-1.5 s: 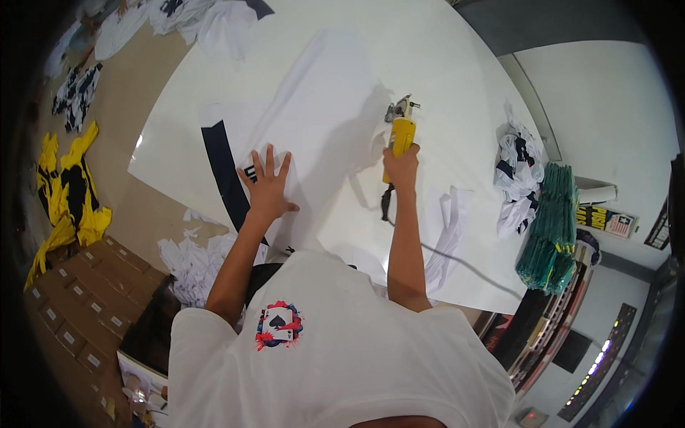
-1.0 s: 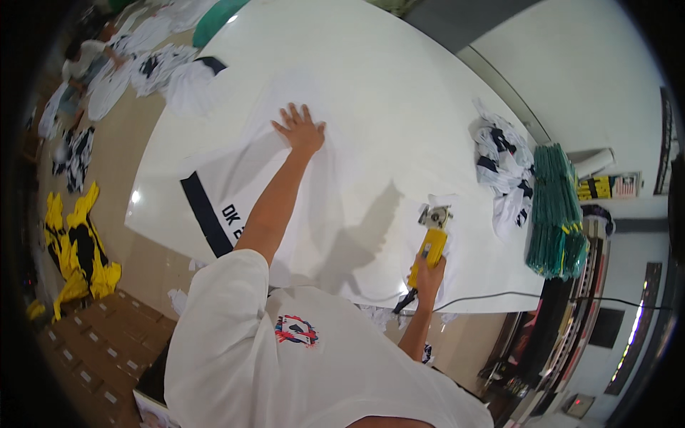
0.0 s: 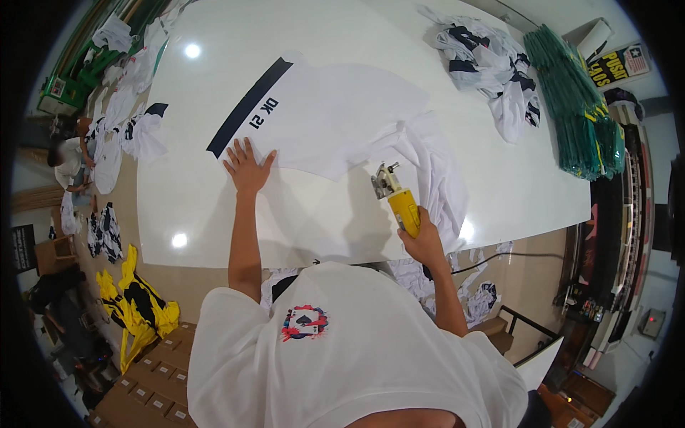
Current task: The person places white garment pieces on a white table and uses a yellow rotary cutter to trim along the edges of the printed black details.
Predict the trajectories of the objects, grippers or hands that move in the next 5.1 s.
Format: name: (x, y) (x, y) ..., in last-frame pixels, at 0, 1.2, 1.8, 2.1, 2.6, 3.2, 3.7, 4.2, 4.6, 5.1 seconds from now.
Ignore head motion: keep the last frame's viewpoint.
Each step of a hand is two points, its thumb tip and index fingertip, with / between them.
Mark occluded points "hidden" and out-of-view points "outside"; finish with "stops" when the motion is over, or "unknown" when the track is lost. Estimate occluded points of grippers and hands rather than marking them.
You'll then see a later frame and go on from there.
yellow rotary cutter: (401, 207) (351, 204) (342, 189) (329, 178) (304, 155) (283, 127) (279, 111) (295, 83) (339, 132) (300, 182)
white sleeve piece with navy cuff: (305, 123) hidden (251, 147) (248, 147) (244, 149) (239, 151) (233, 154) (227, 157) (221, 172) (220, 187)
right hand: (404, 230)/(419, 207) (356, 227)/(368, 199) (349, 211)/(359, 182) (337, 200)/(346, 171) (310, 177)/(320, 150) (284, 150)/(299, 135) (277, 132)/(294, 116) (290, 104)/(311, 89) (337, 157)/(354, 133) (308, 204)/(317, 173)

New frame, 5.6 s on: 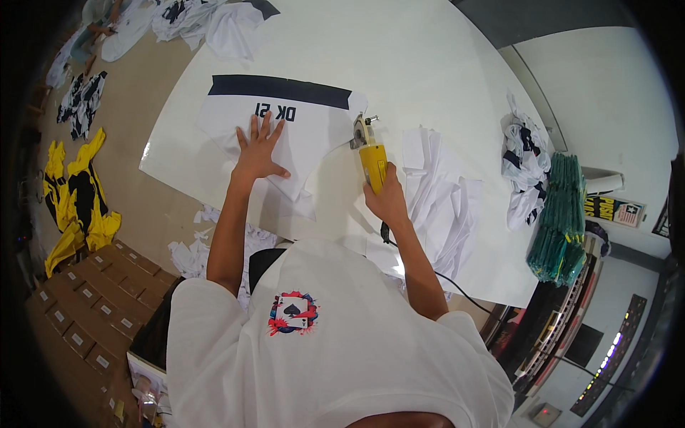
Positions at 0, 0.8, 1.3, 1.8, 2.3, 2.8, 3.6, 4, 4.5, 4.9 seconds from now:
yellow rotary cutter: (371, 162) (367, 125) (367, 124) (368, 122) (370, 119) (416, 145) (470, 248) (479, 271) (495, 282) (485, 266)
white sleeve piece with navy cuff: (283, 133) (285, 134) (284, 136) (284, 137) (284, 137) (297, 161) hidden hidden hidden hidden
white fabric offcuts: (439, 203) (439, 203) (439, 203) (439, 203) (439, 203) (439, 203) (439, 203) (446, 205) (434, 295) hidden
left hand: (282, 180)/(280, 122) (288, 182)/(285, 125) (303, 146)/(300, 98) unknown
right hand: (369, 184)/(388, 164) (363, 149)/(378, 139) (360, 149)/(382, 135) (357, 146)/(380, 137) (360, 142)/(383, 135) (405, 163)/(419, 159) (453, 253)/(460, 252) (467, 271)/(467, 275) (484, 279)/(482, 282) (477, 266)/(473, 267)

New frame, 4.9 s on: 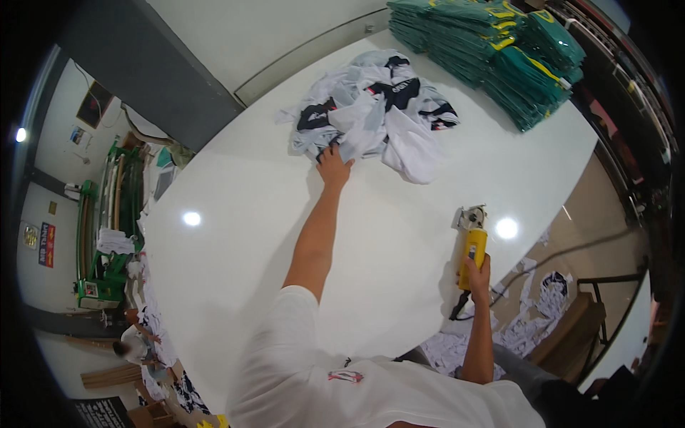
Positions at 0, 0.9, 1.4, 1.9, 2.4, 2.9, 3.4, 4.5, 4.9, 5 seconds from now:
yellow rotary cutter: (474, 246) (490, 235) stops
navy and white DK-21 jersey print fabric: (334, 123) (195, 151) (195, 317) (215, 315) (176, 303) (291, 339) (299, 322) (306, 271) (283, 262) (288, 262)
right hand: (468, 258)/(474, 255) (348, 206)/(367, 167) (312, 142)/(299, 130) (314, 42)/(309, 4) outside (351, 248)/(357, 241) (375, 168)/(389, 162) (374, 121)/(383, 118) (349, 242)/(347, 221) (365, 266)/(364, 246)

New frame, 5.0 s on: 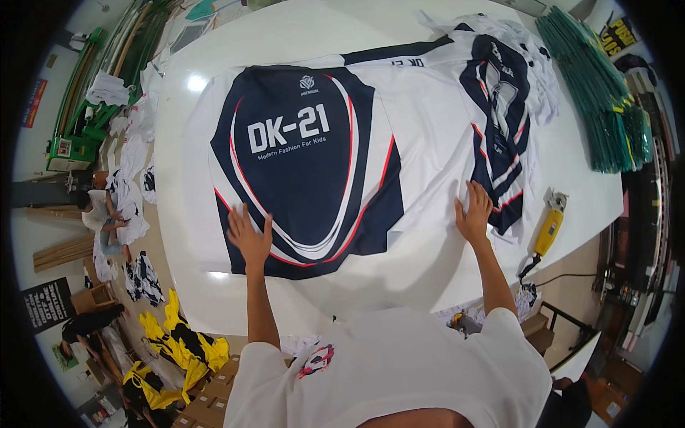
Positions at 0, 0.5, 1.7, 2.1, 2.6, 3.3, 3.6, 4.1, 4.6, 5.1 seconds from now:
yellow rotary cutter: (549, 227) (549, 227) (549, 227) (549, 227) (549, 227) (549, 227) (547, 213) (528, 249) (429, 293) (418, 281)
navy and white DK-21 jersey print fabric: (369, 158) (355, 171) (269, 174) (322, 167) (339, 158) (323, 182) stops
left hand: (266, 216)/(241, 203) (259, 283)/(257, 284) (137, 324)/(123, 322) (201, 303)/(190, 294) (228, 288)/(206, 274) (235, 297)/(206, 286) (272, 273)/(243, 261) (260, 274)/(227, 270) (259, 288)/(222, 280) (265, 291)/(226, 281)
right hand: (461, 199)/(471, 180) (492, 239)/(492, 234) (622, 141)/(624, 127) (553, 161)/(549, 144) (503, 187)/(504, 170) (498, 222)/(508, 205) (548, 213)/(550, 220) (531, 258)/(522, 253) (429, 317)/(444, 297) (412, 304)/(429, 287)

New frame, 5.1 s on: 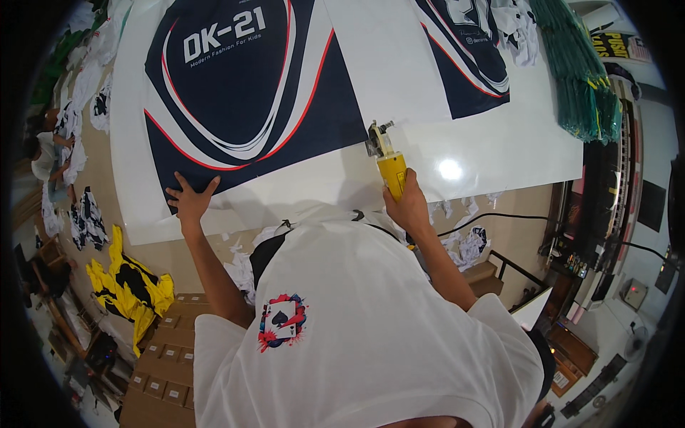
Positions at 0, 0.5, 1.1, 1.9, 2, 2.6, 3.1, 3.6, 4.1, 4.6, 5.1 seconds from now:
yellow rotary cutter: (391, 169) (384, 122) (368, 58) (348, 5) (354, 7) (360, 7) (349, 5) outside outside outside outside
right hand: (387, 188)/(405, 171) (376, 138)/(395, 126) (356, 66)/(374, 57) (338, 8)/outside (345, 9)/outside (365, 2)/outside outside outside outside outside outside

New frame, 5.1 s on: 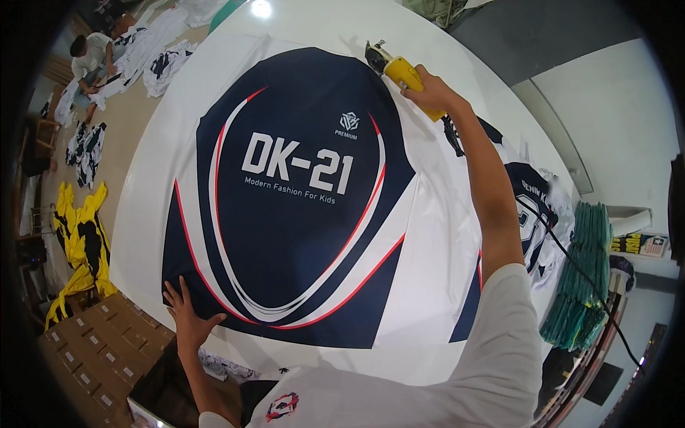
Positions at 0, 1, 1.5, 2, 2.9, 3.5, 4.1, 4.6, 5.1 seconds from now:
yellow rotary cutter: (401, 73) (416, 91) (403, 294) (381, 319) (366, 299) (358, 276) (421, 353) (409, 374) (382, 348)
navy and white DK-21 jersey print fabric: (316, 203) (239, 217) (232, 229) (233, 236) (237, 237) (244, 238) (252, 226) (333, 185) (267, 172)
right hand: (404, 94)/(415, 77) (409, 108)/(430, 99) (402, 315)/(421, 294) (383, 338)/(398, 321) (364, 320)/(381, 304) (351, 294)/(374, 283) (409, 364)/(426, 354) (398, 382)/(413, 375) (371, 361)/(391, 351)

